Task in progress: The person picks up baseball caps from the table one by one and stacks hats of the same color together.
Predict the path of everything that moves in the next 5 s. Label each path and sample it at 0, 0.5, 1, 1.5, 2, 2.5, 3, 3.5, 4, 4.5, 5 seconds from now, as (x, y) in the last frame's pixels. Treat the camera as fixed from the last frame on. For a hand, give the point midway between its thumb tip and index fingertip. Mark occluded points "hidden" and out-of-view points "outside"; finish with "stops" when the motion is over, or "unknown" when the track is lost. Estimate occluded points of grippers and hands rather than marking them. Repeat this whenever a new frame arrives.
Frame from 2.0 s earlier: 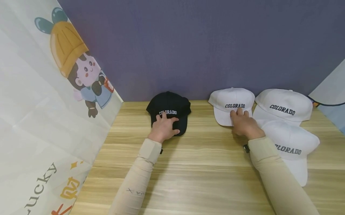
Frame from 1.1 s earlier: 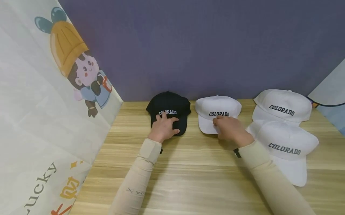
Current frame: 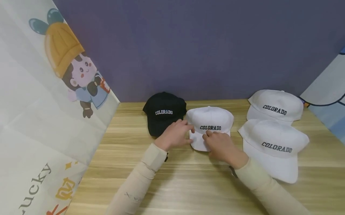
white Colorado baseball cap: (275, 147) (275, 147) (275, 147) (275, 147) (275, 147) (275, 147) (275, 147) (270, 144) (269, 146) (265, 141) (262, 135)
left hand: (194, 138) (210, 151) stops
right hand: (212, 149) (215, 147) (237, 140) (260, 131) (262, 140) (264, 133) unknown

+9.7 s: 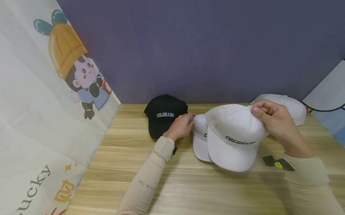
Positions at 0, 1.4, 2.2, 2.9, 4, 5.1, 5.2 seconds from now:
white Colorado baseball cap: (236, 136) (216, 139) (215, 141) stops
left hand: (197, 118) (196, 118) (196, 119) (197, 119) (202, 126) stops
right hand: (254, 111) (231, 115) (232, 115) (229, 114) (225, 120) (220, 121) (220, 122)

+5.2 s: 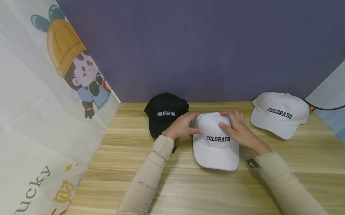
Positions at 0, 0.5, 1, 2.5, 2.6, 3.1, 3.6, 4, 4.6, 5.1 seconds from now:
white Colorado baseball cap: (280, 113) (280, 113) (280, 113) (280, 113) (280, 113) (280, 112) (280, 112) (280, 112) (281, 110) (277, 107)
right hand: (223, 120) (222, 120) (229, 116) (268, 126) (270, 126) (272, 128) (273, 128) (275, 127) (277, 122) (287, 115)

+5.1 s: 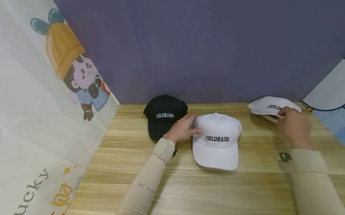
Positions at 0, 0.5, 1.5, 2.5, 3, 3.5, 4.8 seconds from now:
white Colorado baseball cap: (274, 108) (267, 110) (263, 101) (257, 98) (251, 99) (243, 103) (230, 111)
right hand: (284, 116) (287, 110) (293, 99) (290, 98) (286, 100) (277, 106) (259, 115)

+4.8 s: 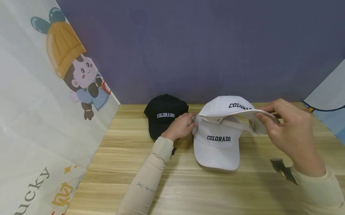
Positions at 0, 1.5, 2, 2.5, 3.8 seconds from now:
white Colorado baseball cap: (232, 110) (219, 120) (215, 121) (215, 126) (217, 134)
left hand: (200, 119) (194, 115) (197, 115) (202, 118) (206, 120)
right hand: (262, 113) (238, 126) (229, 131) (223, 143) (226, 158)

